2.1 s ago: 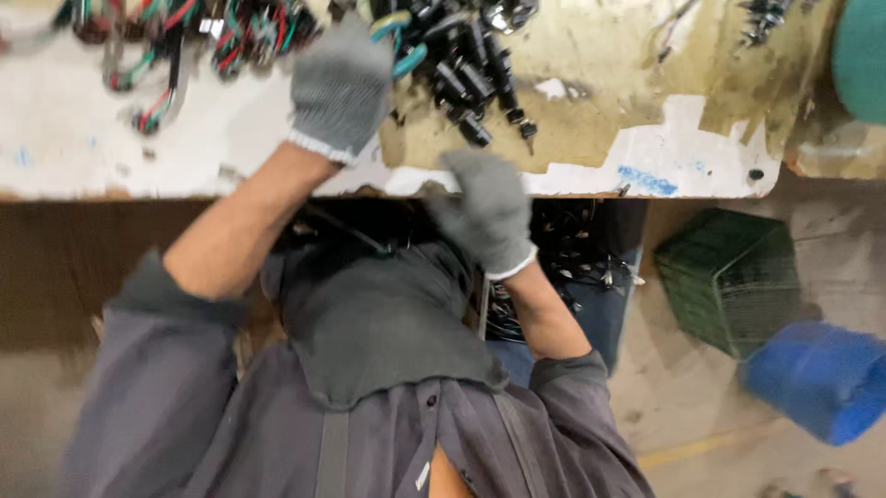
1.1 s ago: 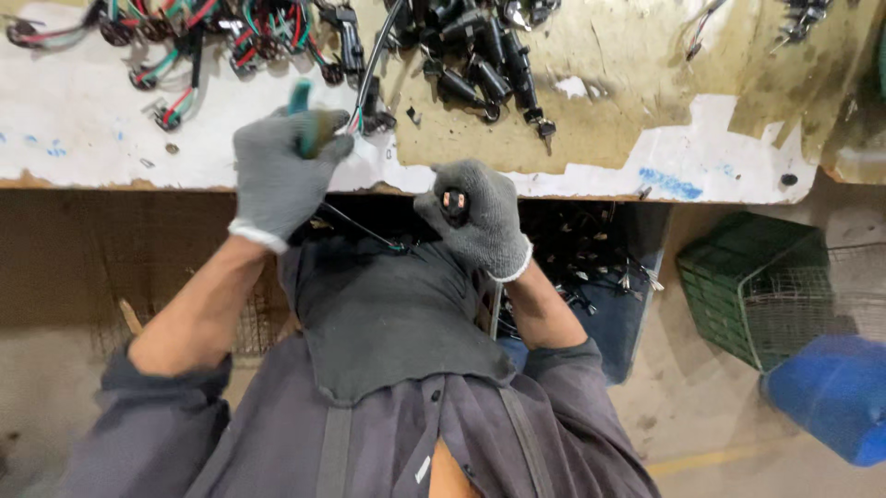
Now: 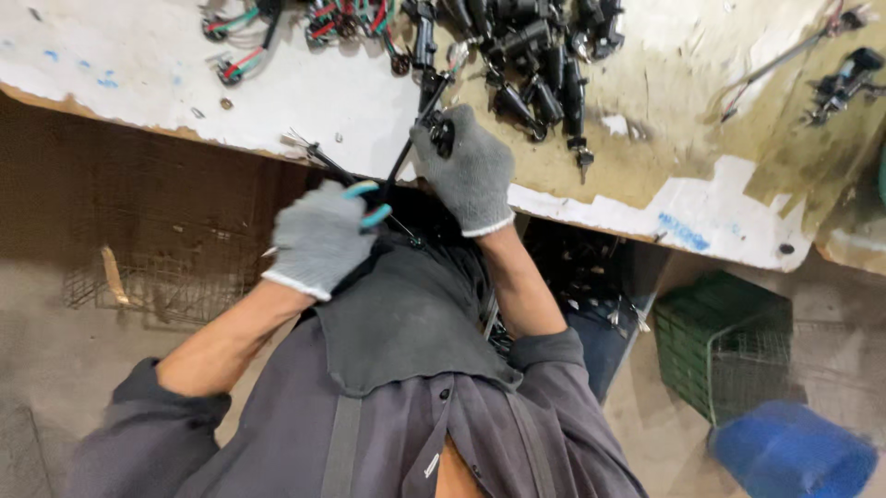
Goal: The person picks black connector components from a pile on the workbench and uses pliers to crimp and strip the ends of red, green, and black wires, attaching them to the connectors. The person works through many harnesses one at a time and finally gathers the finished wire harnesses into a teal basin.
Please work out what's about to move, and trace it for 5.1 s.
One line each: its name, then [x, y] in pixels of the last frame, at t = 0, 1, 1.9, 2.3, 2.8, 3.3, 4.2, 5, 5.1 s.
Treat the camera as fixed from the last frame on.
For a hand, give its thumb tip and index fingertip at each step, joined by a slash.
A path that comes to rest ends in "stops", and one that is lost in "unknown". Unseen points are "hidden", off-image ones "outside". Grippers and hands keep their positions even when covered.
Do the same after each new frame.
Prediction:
teal-handled pliers: [365, 203] [400, 171] [462, 216] [439, 195] [427, 375] [409, 270] [379, 103] [224, 194] [355, 253]
black cylindrical connector: [440, 134] [434, 217] [485, 255] [470, 246] hidden hidden hidden hidden hidden
three-wire harness: [413, 141] [421, 143] [448, 148] [430, 137] [389, 175] hidden hidden hidden hidden
black cylindrical connector: hidden hidden [434, 88] [434, 88] [434, 88] [434, 88] [504, 218] [447, 242] hidden
three-wire harness: hidden hidden hidden hidden hidden hidden [403, 66] [429, 140] [385, 134]
left hand: [374, 223]/[348, 218] [432, 208]/[443, 196] [492, 239]/[491, 220] [455, 229]/[456, 214] [454, 369]/[452, 357] unknown
right hand: [413, 133]/[446, 126] [441, 209]/[441, 197] [444, 245]/[457, 208] [435, 283]/[452, 207] [419, 266]/[424, 250] [399, 178]/[421, 149] [484, 211]/[487, 209] [409, 252]/[436, 222] [404, 265]/[413, 230]

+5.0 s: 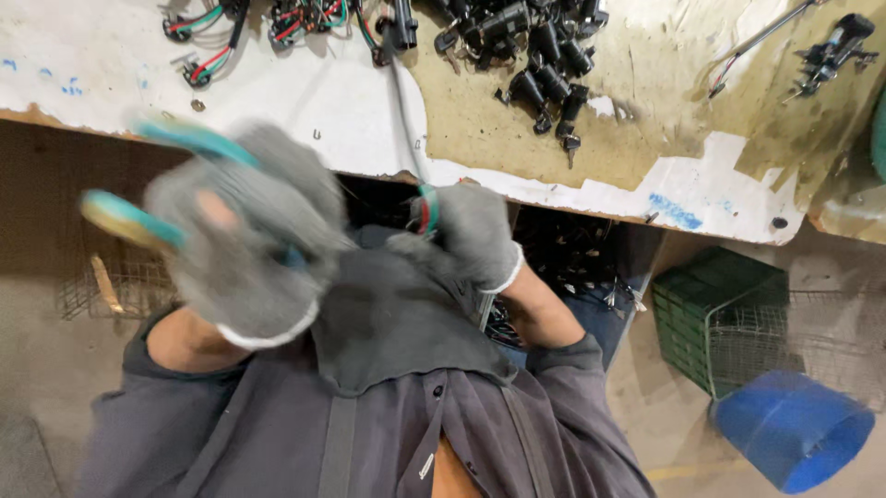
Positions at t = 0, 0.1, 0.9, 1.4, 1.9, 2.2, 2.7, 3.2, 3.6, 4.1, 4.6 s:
teal-handled pliers: [187, 201] [336, 252] [348, 76] [339, 74] [296, 51] [389, 152] [361, 272] [328, 6] [357, 122] [366, 117] [369, 156]
three-wire harness: [408, 131] [361, 128] hidden hidden hidden hidden hidden hidden hidden hidden hidden
black cylindrical connector: hidden hidden [411, 21] [500, 93] [461, 190] [447, 210] hidden hidden hidden hidden hidden
three-wire harness: hidden hidden [359, 15] [371, 5] [398, 25] [469, 111] [418, 122] hidden hidden hidden hidden
black cylindrical connector: hidden hidden hidden hidden hidden hidden hidden hidden [480, 61] [463, 186] [441, 213]
three-wire harness: hidden hidden hidden hidden hidden hidden hidden hidden [369, 40] [380, 44] [460, 125]
left hand: [373, 228]/[374, 197] [416, 309]/[427, 289] [383, 121]/[352, 109] [363, 114]/[336, 77] [373, 108]/[374, 54] [429, 188]/[436, 149] [431, 314]/[448, 302] [323, 19]/[310, 10] [366, 137]/[359, 129] [387, 142]/[383, 93] [413, 180]/[418, 149]
right hand: [394, 248]/[420, 215] [391, 260]/[398, 224] [403, 40]/[432, 14] [473, 96]/[496, 65] [414, 205]/[447, 173] [416, 253]/[436, 184] [401, 253]/[396, 214] [401, 154]/[403, 114] [443, 63]/[467, 28] [429, 179]/[456, 166] [401, 236]/[418, 179]

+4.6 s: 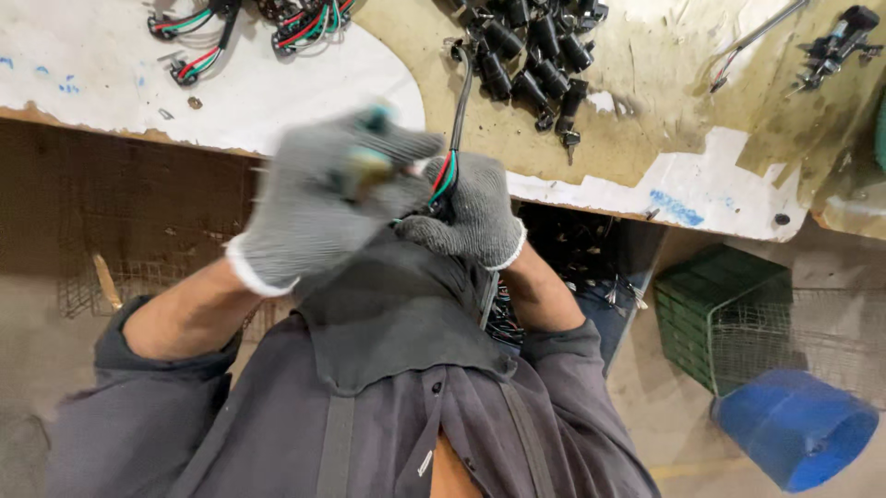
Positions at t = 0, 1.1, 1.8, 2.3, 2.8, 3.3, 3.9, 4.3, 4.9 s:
teal-handled pliers: [367, 152] [468, 464] [328, 91] [356, 98] [308, 68] [337, 146] [198, 172] [428, 206] [343, 60]
black cylindrical connector: [440, 210] hidden [429, 242] hidden hidden hidden hidden hidden hidden
three-wire harness: [458, 122] [375, 185] [350, 234] hidden hidden hidden hidden hidden hidden
black cylindrical connector: hidden hidden hidden hidden [435, 175] [450, 197] [433, 230] hidden hidden
three-wire harness: hidden hidden [362, 30] [372, 17] [382, 30] [392, 94] [398, 120] [282, 170] [363, 225]
left hand: [411, 177]/[416, 146] [478, 438]/[495, 416] [339, 95]/[341, 74] [362, 120]/[360, 102] [353, 107]/[356, 85] [409, 178]/[409, 127] [333, 223]/[326, 166] [444, 235]/[464, 202] [348, 87]/[343, 75]
right hand: [400, 233]/[417, 176] [416, 267]/[418, 251] [425, 279]/[418, 263] outside [410, 175]/[421, 154] [422, 210]/[423, 174] [393, 247]/[417, 210] [405, 276]/[400, 250] [484, 119]/[509, 82]

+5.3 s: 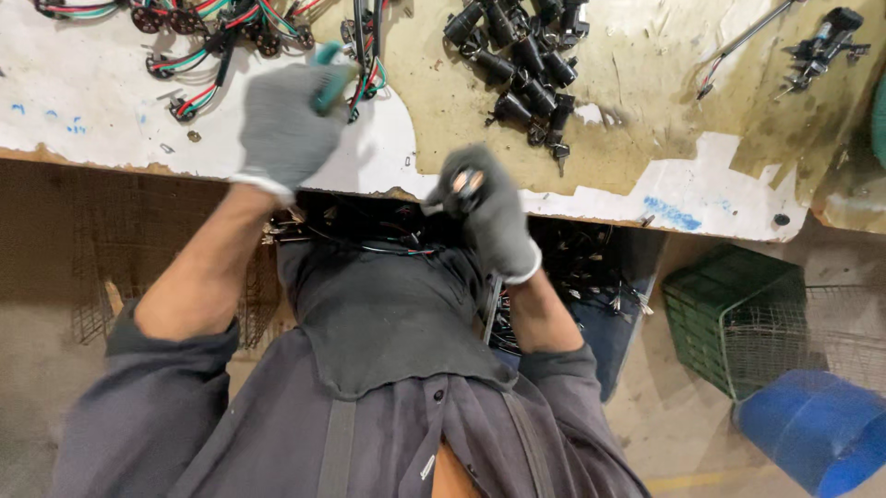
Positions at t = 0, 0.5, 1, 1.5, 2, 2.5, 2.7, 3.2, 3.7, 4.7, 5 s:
teal-handled pliers: [328, 79] [386, 194] [442, 377] [368, 127] [334, 101] [378, 164] [254, 197] [373, 49] [303, 114] [309, 119] [278, 101]
black cylindrical connector: [465, 187] [440, 224] hidden hidden hidden hidden hidden hidden hidden hidden hidden
three-wire harness: [363, 53] [413, 117] [324, 225] [369, 244] hidden hidden hidden hidden hidden hidden hidden
black cylindrical connector: hidden [507, 110] [507, 110] [512, 109] [487, 187] [437, 222] [413, 237] hidden hidden hidden hidden
three-wire harness: hidden hidden hidden [377, 49] [376, 60] [387, 98] [386, 148] [345, 239] hidden hidden hidden
black cylindrical connector: hidden hidden hidden hidden hidden hidden hidden hidden [484, 66] [399, 255] [426, 221]
three-wire harness: hidden hidden hidden hidden hidden hidden hidden hidden hidden [322, 60] [366, 71]
left hand: [352, 94]/[357, 66] [413, 211]/[425, 178] [451, 405]/[486, 382] [378, 146]/[381, 131] [377, 129]/[389, 85] [407, 201]/[418, 164] [373, 241]/[374, 214] [385, 76]/[371, 60] [318, 128]/[315, 131] [315, 145]/[312, 134] [337, 132]/[337, 109]
right hand: [432, 216]/[450, 181] [401, 256]/[413, 187] [398, 300]/[398, 276] [493, 123]/[514, 98] [448, 168]/[469, 162] [403, 239]/[421, 200] [387, 249]/[408, 212] [393, 287]/[405, 257] [473, 89]/[483, 52] [380, 253]/[401, 246] [385, 229]/[411, 196]

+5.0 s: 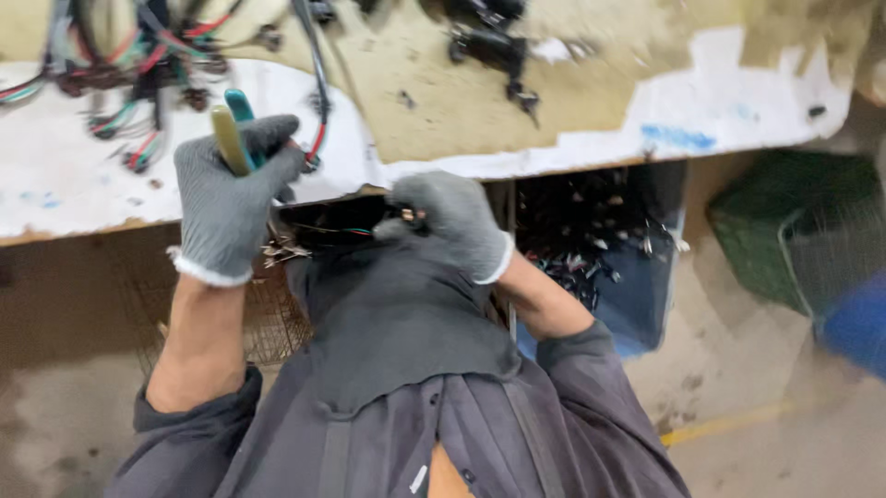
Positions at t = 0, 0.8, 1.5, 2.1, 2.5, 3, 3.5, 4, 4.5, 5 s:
teal-handled pliers: [235, 134] [306, 318] [305, 106] [255, 117] [257, 135] [396, 79] [374, 164] [442, 370] [188, 23] [314, 103]
three-wire harness: [318, 76] [335, 164] [345, 246] [345, 246] [345, 246] hidden hidden hidden hidden hidden
black cylindrical connector: hidden [457, 45] [469, 36] [395, 171] [426, 185] [502, 181] [394, 222] hidden hidden hidden
three-wire harness: hidden hidden [306, 27] [318, 45] [389, 20] [406, 33] [362, 102] [297, 196] hidden hidden
black cylindrical connector: hidden hidden hidden hidden hidden hidden hidden [328, 12] outside [459, 64]
left hand: [301, 149]/[296, 125] [418, 362]/[424, 350] [328, 132]/[317, 121] [319, 145]/[313, 116] [310, 136]/[298, 119] [439, 99]/[418, 113] [405, 196]/[382, 192] [460, 361]/[474, 358] [212, 6]/[207, 31] [307, 119]/[311, 107]
right hand: [374, 233]/[390, 194] [387, 283]/[374, 243] [480, 54]/[491, 23] [381, 163]/[415, 137] [429, 173]/[442, 168] [463, 175]/[496, 158] [399, 248]/[392, 189] [400, 257]/[396, 240] [311, 36]/[350, 19] [447, 69]/[456, 37]

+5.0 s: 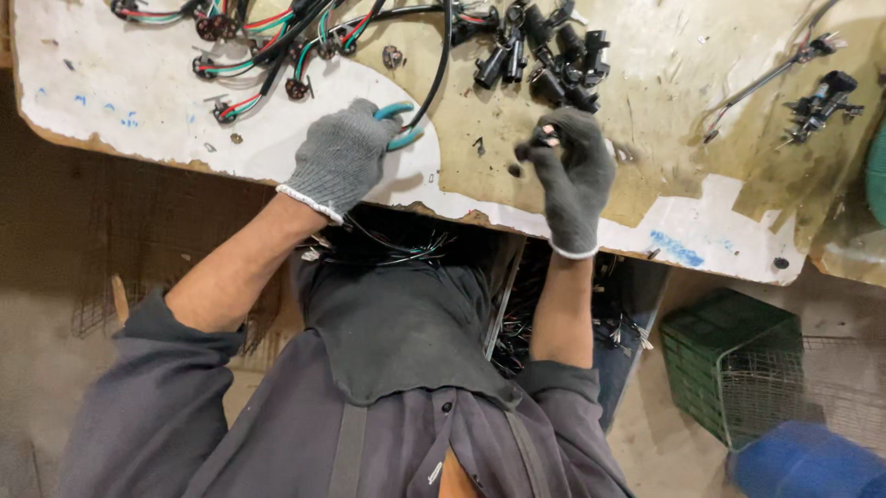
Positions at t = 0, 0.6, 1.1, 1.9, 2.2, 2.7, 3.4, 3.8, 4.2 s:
teal-handled pliers: [397, 126] [377, 154] [416, 185] [434, 211] [372, 227] [397, 179] [418, 137] [423, 122] [402, 92]
black cylindrical connector: [543, 140] [491, 231] [463, 239] [472, 254] hidden hidden hidden hidden hidden
three-wire harness: [442, 66] [420, 87] [471, 153] [486, 165] [436, 169] [378, 258] hidden hidden hidden
black cylindrical connector: hidden hidden hidden hidden hidden hidden [551, 81] [475, 226] [474, 216]
three-wire harness: hidden hidden hidden hidden hidden hidden [453, 63] [449, 59] [435, 47]
left hand: [387, 136]/[392, 128] [361, 172]/[385, 156] [447, 220]/[460, 188] [463, 229]/[479, 195] [445, 290]/[451, 290] unknown
right hand: [534, 140]/[548, 119] [476, 224]/[476, 230] [424, 273]/[456, 205] [439, 282]/[454, 209] [430, 279]/[437, 258] [427, 232]/[429, 214] [569, 91]/[574, 52] [448, 228]/[466, 212] [444, 217]/[470, 201]

